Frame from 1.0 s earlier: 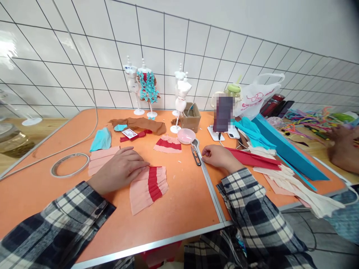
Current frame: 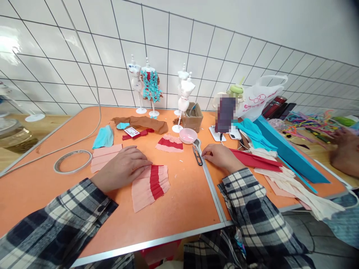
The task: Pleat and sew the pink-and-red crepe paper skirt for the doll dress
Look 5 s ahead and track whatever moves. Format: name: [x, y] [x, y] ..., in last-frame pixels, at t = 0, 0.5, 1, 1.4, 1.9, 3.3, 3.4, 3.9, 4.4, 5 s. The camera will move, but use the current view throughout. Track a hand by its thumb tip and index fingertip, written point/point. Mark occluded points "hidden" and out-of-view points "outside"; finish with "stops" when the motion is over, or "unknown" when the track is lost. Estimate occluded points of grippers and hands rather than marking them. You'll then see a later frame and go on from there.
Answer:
small strip of double-sided tape: [202, 155] [165, 166] [161, 167] [161, 171] hidden [158, 162] [158, 161] [159, 164] stops
left hand: [147, 166]/[152, 166] [159, 168]/[162, 164] [156, 169]/[157, 172] [157, 170]/[160, 175] [152, 156]/[153, 157] [157, 161]/[153, 168] [156, 161]/[154, 168] [157, 163]/[154, 169] [157, 163]/[156, 165] [157, 167]/[160, 171]
right hand: [205, 156]/[203, 157] [168, 166]/[168, 167] [164, 169]/[162, 164] [163, 169]/[163, 171] [181, 152]/[178, 154] [161, 163]/[158, 162] [161, 162]/[159, 163] [163, 164]/[161, 166] [167, 158]/[167, 159] [162, 165]/[160, 167]

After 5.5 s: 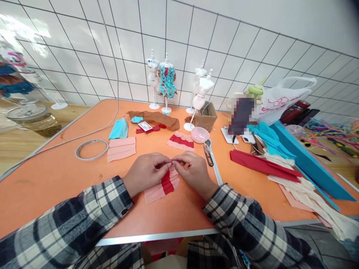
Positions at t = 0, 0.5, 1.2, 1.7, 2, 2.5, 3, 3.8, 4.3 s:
left hand: [169, 164]/[171, 167] [173, 164]/[172, 167] [170, 163]/[171, 168] [165, 160]/[168, 166] [166, 160]/[168, 166] [167, 160]/[170, 165] [166, 158]/[169, 161] [163, 157]/[164, 152] [162, 158]/[164, 160]
right hand: [174, 162]/[171, 163] [176, 161]/[174, 163] [175, 163]/[174, 164] [198, 132]/[200, 134] [216, 110]/[213, 108] [215, 112]/[213, 106] [176, 154]/[170, 153] [177, 154]/[176, 155] [173, 165]/[165, 164]

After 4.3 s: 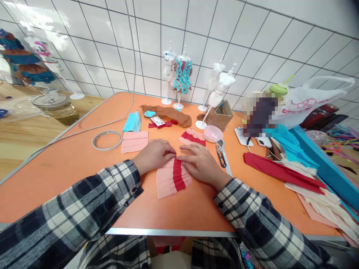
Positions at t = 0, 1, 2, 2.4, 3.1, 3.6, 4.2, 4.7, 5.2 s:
right hand: [184, 162]/[177, 160] [184, 162]/[178, 160] [187, 158]/[180, 152] [184, 160]/[178, 157] [187, 156]/[181, 156] [185, 157]/[180, 158] [189, 158]/[180, 156] [189, 159]/[180, 156] [181, 161]/[177, 154]

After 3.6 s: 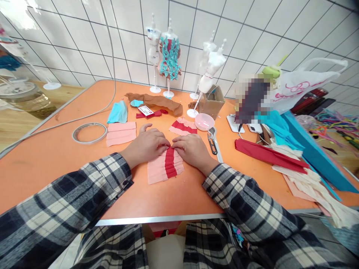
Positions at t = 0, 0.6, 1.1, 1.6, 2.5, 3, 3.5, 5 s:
left hand: [166, 146]/[168, 149] [166, 149]/[167, 150] [161, 147]/[160, 149] [160, 146]/[160, 149] [162, 144]/[160, 144] [164, 147]/[160, 149] [161, 136]/[157, 139] [161, 136]/[158, 140]
right hand: [176, 147]/[171, 149] [179, 148]/[171, 146] [179, 148]/[171, 147] [171, 151]/[167, 145] [176, 147]/[168, 142] [177, 147]/[170, 145] [224, 143]/[222, 145] [218, 141]/[215, 141]

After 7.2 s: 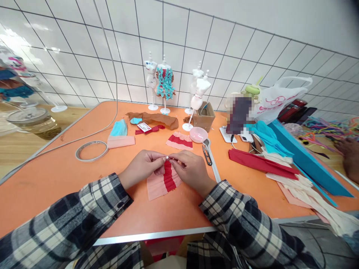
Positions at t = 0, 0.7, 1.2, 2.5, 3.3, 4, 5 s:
left hand: [169, 160]/[165, 171] [170, 163]/[170, 169] [169, 162]/[170, 168] [164, 156]/[169, 160] [165, 157]/[169, 160] [166, 158]/[170, 161] [154, 162]/[155, 159]
right hand: [172, 160]/[168, 158] [172, 159]/[170, 161] [171, 161]/[168, 162] [211, 113]/[206, 108] [211, 114]/[212, 113] [171, 155]/[167, 154] [159, 159]/[154, 156]

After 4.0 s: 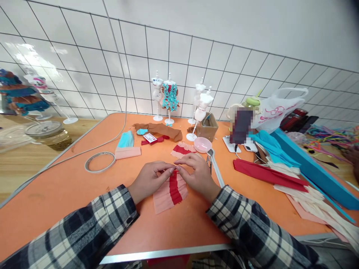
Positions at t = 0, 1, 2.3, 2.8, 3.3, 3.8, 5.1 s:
left hand: [173, 169]/[176, 172] [160, 173]/[161, 169] [159, 172]/[162, 173] [159, 172]/[162, 173] [160, 172]/[163, 172] [160, 172]/[162, 172] [158, 173]/[161, 175]
right hand: [178, 166]/[174, 164] [166, 169]/[161, 167] [167, 177]/[162, 175] [169, 177]/[163, 174] [170, 175]/[163, 174] [171, 176]/[163, 175] [172, 178]/[161, 173]

